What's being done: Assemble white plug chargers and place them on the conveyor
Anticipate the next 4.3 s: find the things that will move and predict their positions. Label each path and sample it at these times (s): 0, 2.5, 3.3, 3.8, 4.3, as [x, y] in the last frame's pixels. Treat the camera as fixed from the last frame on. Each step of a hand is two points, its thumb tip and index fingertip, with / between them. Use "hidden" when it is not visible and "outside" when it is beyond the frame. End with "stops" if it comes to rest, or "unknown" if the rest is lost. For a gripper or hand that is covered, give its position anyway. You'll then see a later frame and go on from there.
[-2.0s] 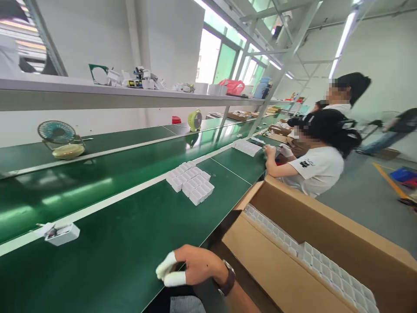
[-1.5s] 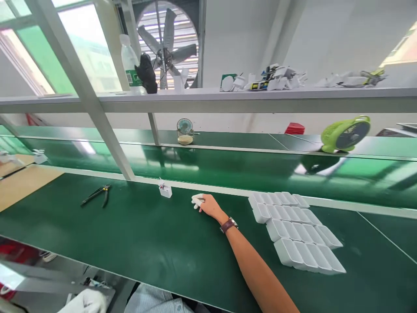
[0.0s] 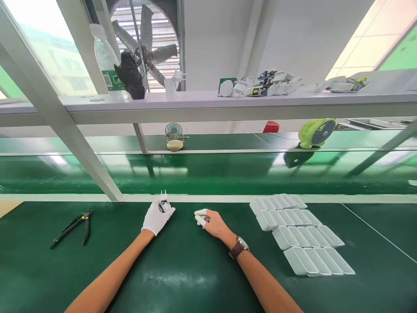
left hand: [172, 209]/[165, 200] [242, 215]/[243, 214] [251, 219]/[253, 203] [251, 219]/[255, 206] [251, 221]/[254, 211]

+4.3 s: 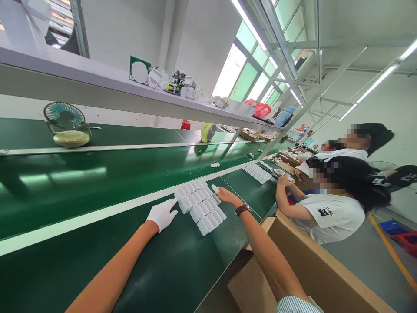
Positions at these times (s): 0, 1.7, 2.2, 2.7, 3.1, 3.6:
left hand: [175, 210]/[177, 199] [175, 206]/[174, 194] [164, 214]/[164, 202] stops

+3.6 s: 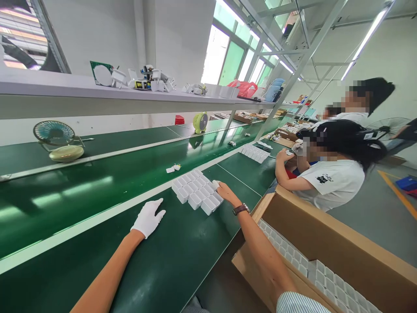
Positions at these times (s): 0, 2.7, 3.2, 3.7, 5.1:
white charger shell: hidden hidden hidden [106, 244] outside

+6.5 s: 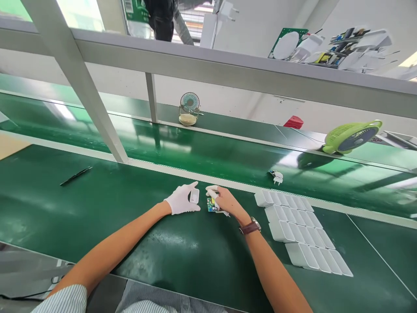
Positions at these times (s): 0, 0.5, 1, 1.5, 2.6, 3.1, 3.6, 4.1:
circuit board with white plug cap: [213, 203] [217, 196] [221, 198] [211, 196] [203, 198] [205, 198] [211, 196] [216, 194]
circuit board with white plug cap: [276, 177] [276, 177] [276, 177] [276, 177] [250, 177] [242, 201] stops
left hand: [198, 210]/[196, 181] [198, 207]/[195, 182] [199, 209]/[196, 184] [195, 190]/[193, 174] [247, 182]/[241, 182] [239, 175]/[234, 164] [199, 212]/[195, 183] [198, 206]/[195, 186]
right hand: [209, 191]/[204, 188] [216, 204]/[215, 184] [222, 203]/[222, 188] [212, 201]/[214, 184] [208, 204]/[209, 193] [207, 205]/[211, 191] [214, 200]/[213, 186] [215, 198]/[218, 185]

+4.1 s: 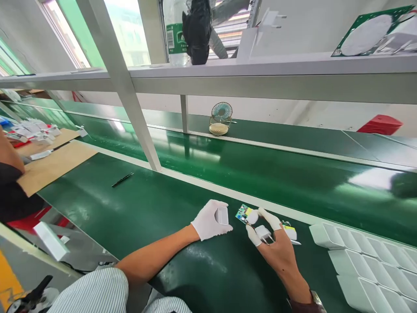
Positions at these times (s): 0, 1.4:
circuit board with white plug cap: [251, 217] [236, 225]
right hand: [249, 223]/[254, 208] [241, 233]/[240, 211]

